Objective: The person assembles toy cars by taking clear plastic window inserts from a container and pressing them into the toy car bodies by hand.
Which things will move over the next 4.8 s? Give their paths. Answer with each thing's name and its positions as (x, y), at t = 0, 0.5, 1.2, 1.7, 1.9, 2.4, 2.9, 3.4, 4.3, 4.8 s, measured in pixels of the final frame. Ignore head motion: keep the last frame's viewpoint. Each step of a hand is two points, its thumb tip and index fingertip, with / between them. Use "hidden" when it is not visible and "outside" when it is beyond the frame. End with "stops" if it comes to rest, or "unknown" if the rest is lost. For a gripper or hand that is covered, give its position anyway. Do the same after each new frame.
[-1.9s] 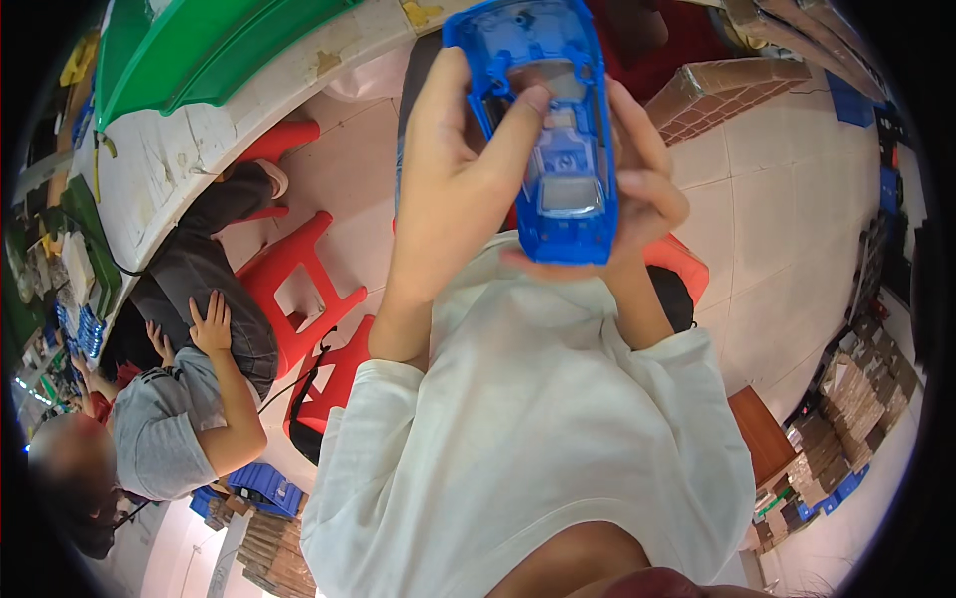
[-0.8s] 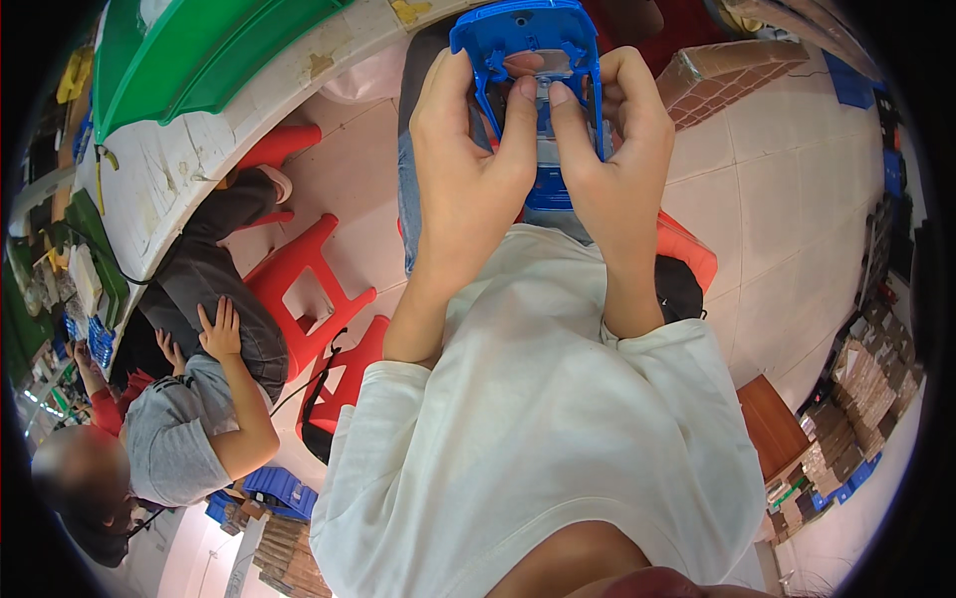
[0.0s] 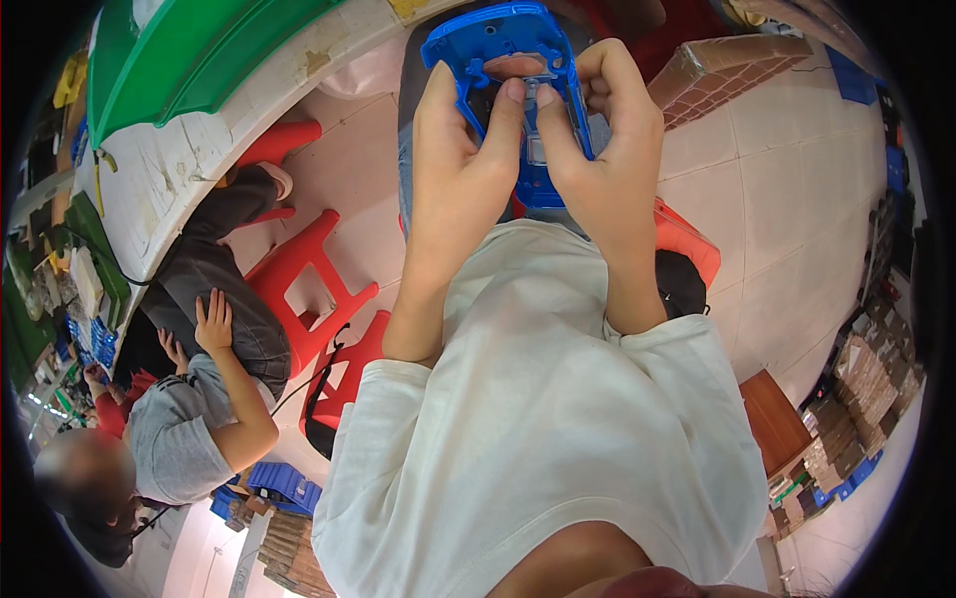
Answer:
blue toy car body: (515, 99) (517, 100) (532, 105) (492, 90) (489, 91) (497, 90) (448, 80) (443, 97) (532, 151) (532, 155)
clear plastic window insert: (530, 108) (531, 110) (546, 115) (511, 97) (509, 97) (519, 99) hidden hidden hidden hidden
left hand: (523, 84)/(519, 61) (521, 86)/(503, 57) (536, 89)/(521, 76) (488, 66)/(482, 56) (485, 70)/(478, 56) (519, 91)/(495, 63) (492, 113)/(463, 61) (374, 138)/(463, 76) (450, 161)/(559, 131) (445, 169)/(558, 130)
right hand: (543, 96)/(568, 83) (544, 95)/(564, 86) (562, 100)/(581, 95) (541, 125)/(541, 105) (542, 120)/(540, 104) (545, 113)/(544, 107) (492, 143)/(525, 67) (569, 206)/(538, 32) (662, 194)/(601, 42) (733, 280)/(654, 87)

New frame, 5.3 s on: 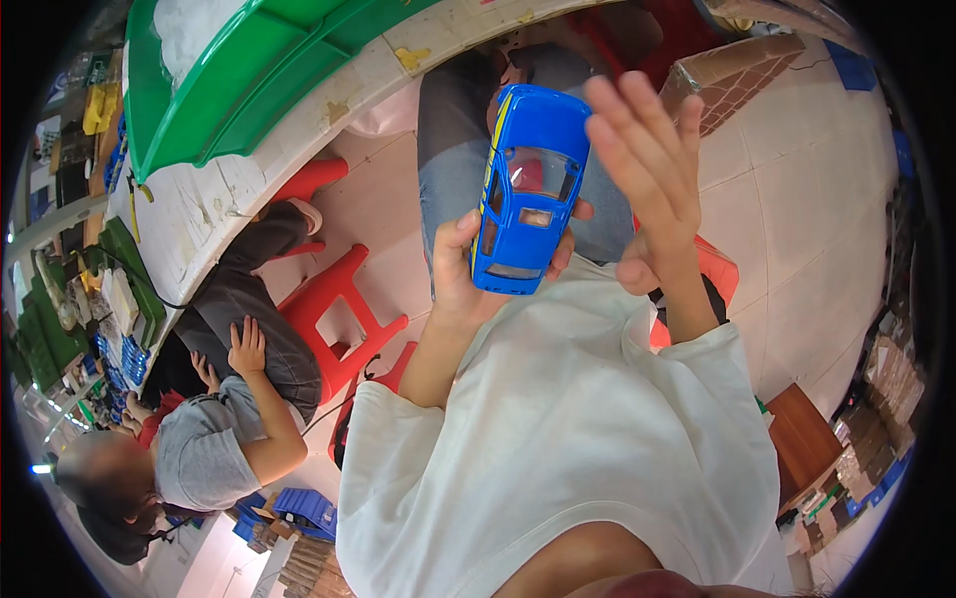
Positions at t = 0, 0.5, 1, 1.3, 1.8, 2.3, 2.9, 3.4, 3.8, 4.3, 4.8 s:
blue toy car body: (530, 188) (517, 185) (512, 177) (518, 180) (540, 197) (548, 214) (547, 211) (510, 202) (163, 253) (150, 221) (119, 199)
left hand: (456, 211)/(551, 166) (455, 207)/(540, 164) (444, 197)/(530, 159) (447, 199)/(538, 160) (469, 219)/(548, 198) (479, 237)/(545, 217) (481, 217)/(566, 203) (431, 225)/(520, 181) (181, 255)/(176, 268) (149, 219)/(140, 232) unknown
right hand: (610, 285)/(585, 119) (592, 281)/(538, 160) (610, 272)/(549, 184) (659, 264)/(571, 171) (572, 198)/(562, 71) (602, 226)/(550, 124) (601, 201)/(543, 77) (666, 161)/(639, 96) (801, 71)/(803, 53) unknown

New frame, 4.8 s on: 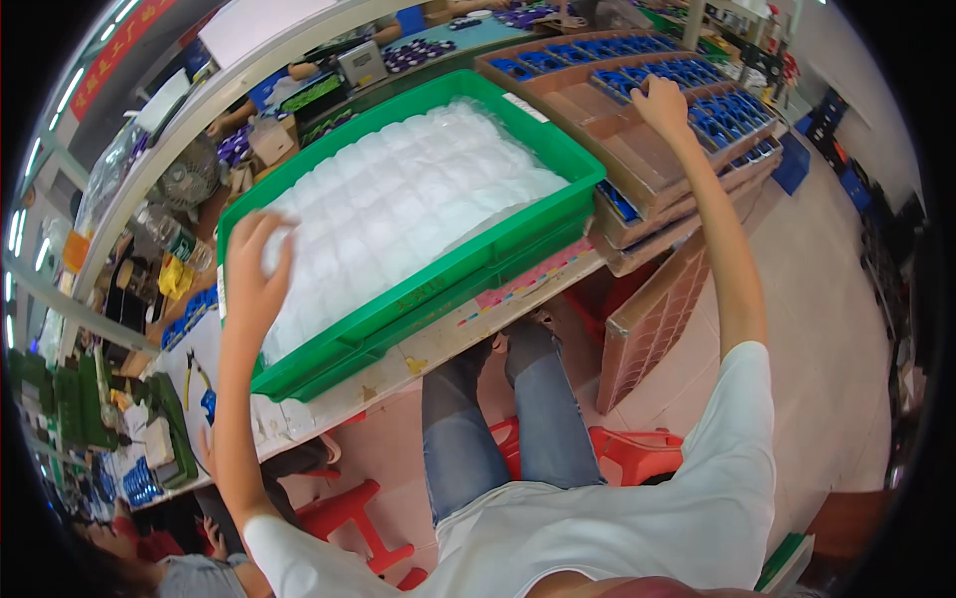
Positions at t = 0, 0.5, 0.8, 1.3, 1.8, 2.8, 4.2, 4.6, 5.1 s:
blue toy car body: (615, 87) (600, 80) (602, 80) (603, 58) (703, 81) (524, 380) (530, 384) (500, 356) (477, 401)
clear plastic window insert: hidden (481, 124) (489, 136) (436, 119) (346, 242) (535, 406) (535, 414) (466, 395) (477, 427)
left hand: (287, 240)/(286, 225) (503, 148)/(479, 144) (508, 150)/(485, 143) (450, 130)/(448, 136) (366, 245)/(352, 229) (534, 464)/(539, 451) (542, 473)/(539, 459) (516, 449)/(489, 425) (485, 480)/(487, 473)
right hand: (635, 88)/(647, 89) (610, 87)/(619, 83) (604, 85)/(616, 84) (607, 65)/(623, 71) (722, 97)/(710, 80) (495, 391)/(552, 357) (511, 380)/(575, 362) (511, 399)/(517, 345) (513, 405)/(474, 366)

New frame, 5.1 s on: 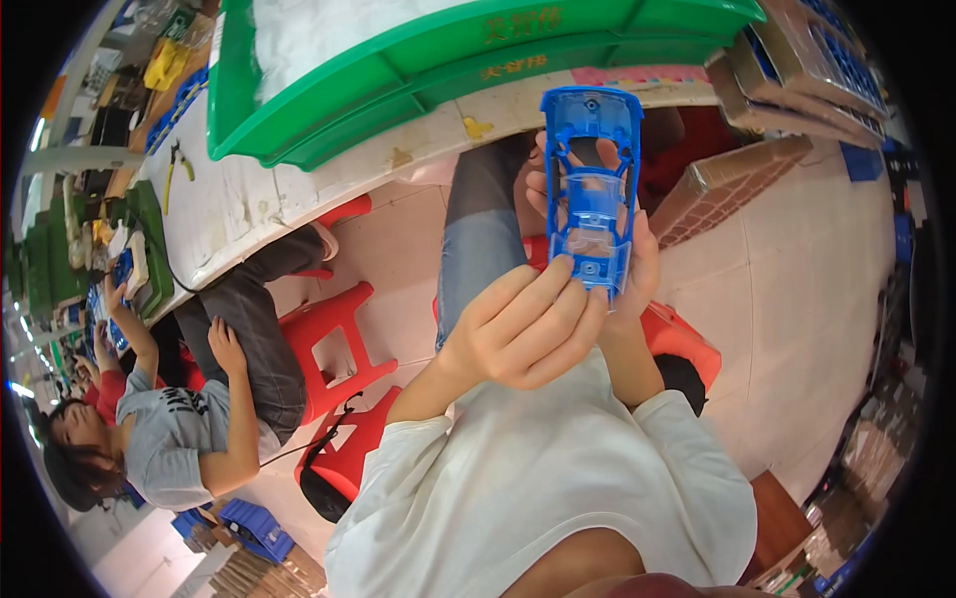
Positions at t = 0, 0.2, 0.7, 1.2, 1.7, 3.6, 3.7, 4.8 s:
blue toy car body: (592, 187) (596, 200) (595, 202) (589, 199) (582, 203) (582, 200) (587, 195) (543, 209)
clear plastic window insert: (592, 221) (598, 240) (598, 230) (596, 222) (590, 225) (592, 220) (595, 215) (545, 214)
left hand: (577, 301)/(592, 291) (579, 302)/(595, 298) (573, 291)/(598, 279) (613, 298)/(600, 233) (614, 290)/(591, 219) (635, 294)/(597, 211) (635, 290)/(598, 206) (529, 216)/(516, 182)
right hand: (650, 206)/(599, 140) (656, 226)/(598, 154) (658, 227)/(582, 154) (658, 232)/(585, 152) (656, 246)/(582, 155) (645, 230)/(568, 157) (646, 218)/(572, 152) (553, 209)/(567, 207)

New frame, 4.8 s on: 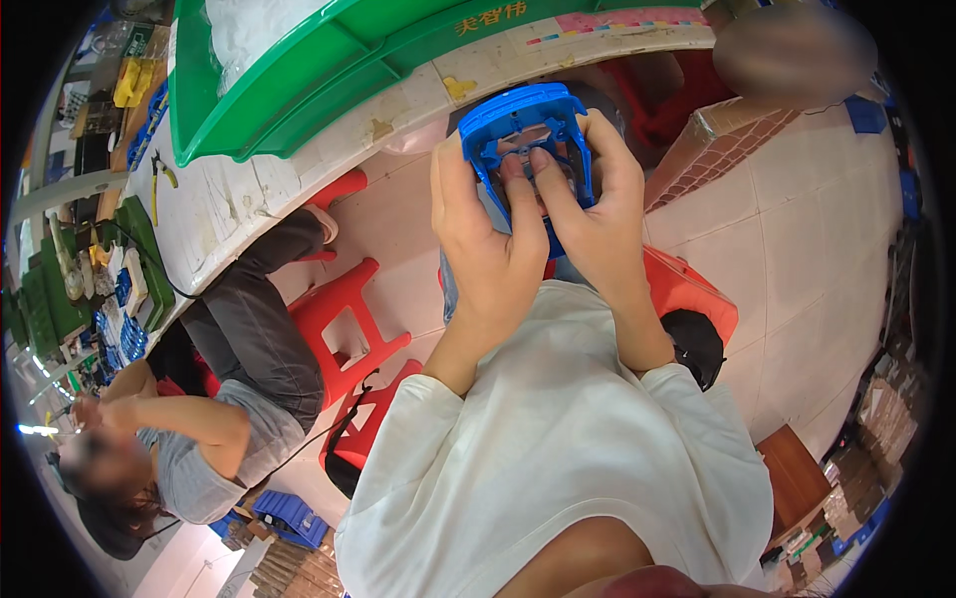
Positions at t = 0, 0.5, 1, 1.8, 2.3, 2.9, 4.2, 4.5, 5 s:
blue toy car body: (527, 157) (514, 168) (188, 218) (182, 228) stops
white paper sheet: (254, 27) (254, 27) (254, 27) outside (484, 152) (474, 201) hidden hidden hidden
left hand: (510, 166)/(489, 130) (509, 158)/(476, 142) (182, 221)/(181, 216) (255, 93)/(137, 63) (450, 209)/(434, 211) (464, 211)/(454, 174) (447, 99)/(453, 84) (437, 174)/(440, 160) (268, 211)/(272, 194)
right hand: (536, 156)/(553, 151) (531, 150)/(556, 148) outside outside (585, 134)/(499, 112) (468, 187)/(449, 194) unknown

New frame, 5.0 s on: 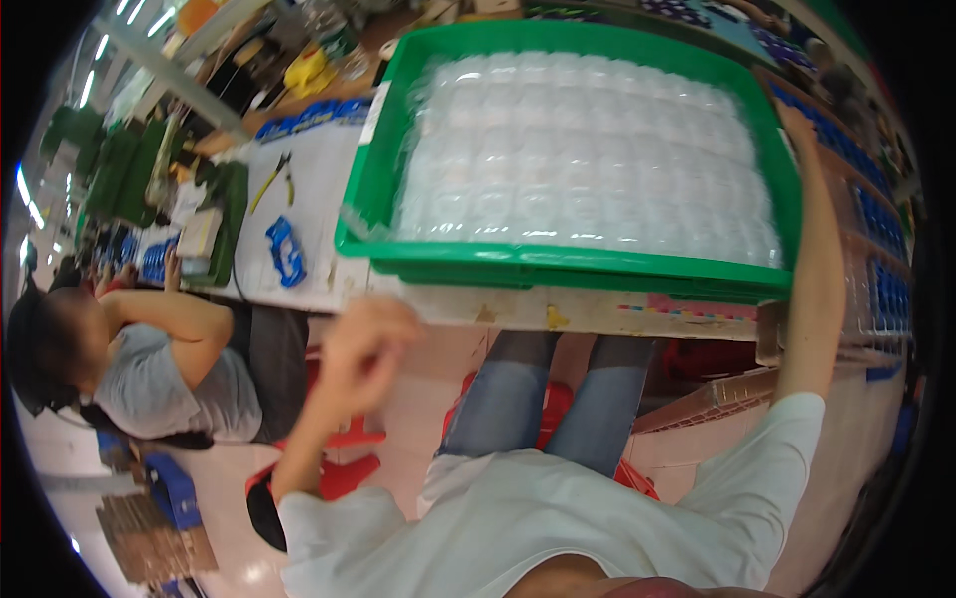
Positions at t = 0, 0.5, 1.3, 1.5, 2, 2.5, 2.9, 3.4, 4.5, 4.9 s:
blue toy car body: (789, 102) (809, 68) (706, 388) (672, 405) (634, 461) (604, 458) (594, 459) (567, 469) (622, 434) (628, 435)
clear plastic window insert: (361, 227) (380, 192) (492, 155) (449, 125) (544, 406) (559, 418) (542, 417) (550, 404) (623, 482) (626, 475)
left hand: (395, 341)/(408, 337) (358, 197)/(358, 178) (507, 190)/(490, 124) (466, 129)/(452, 88) (444, 410)/(584, 355) (530, 427)/(586, 381) (545, 454)/(543, 445) (537, 457)/(550, 407) (598, 525)/(608, 527) (604, 517)/(612, 524)
right hand: (772, 96)/(787, 108) (811, 78)/(813, 97) (714, 440)/(715, 335) (668, 454)/(685, 358) (647, 507)/(628, 395) (610, 496)/(607, 402) (574, 493)/(599, 405) (535, 518)/(570, 432) (602, 437)/(650, 436) (598, 427)/(665, 451)

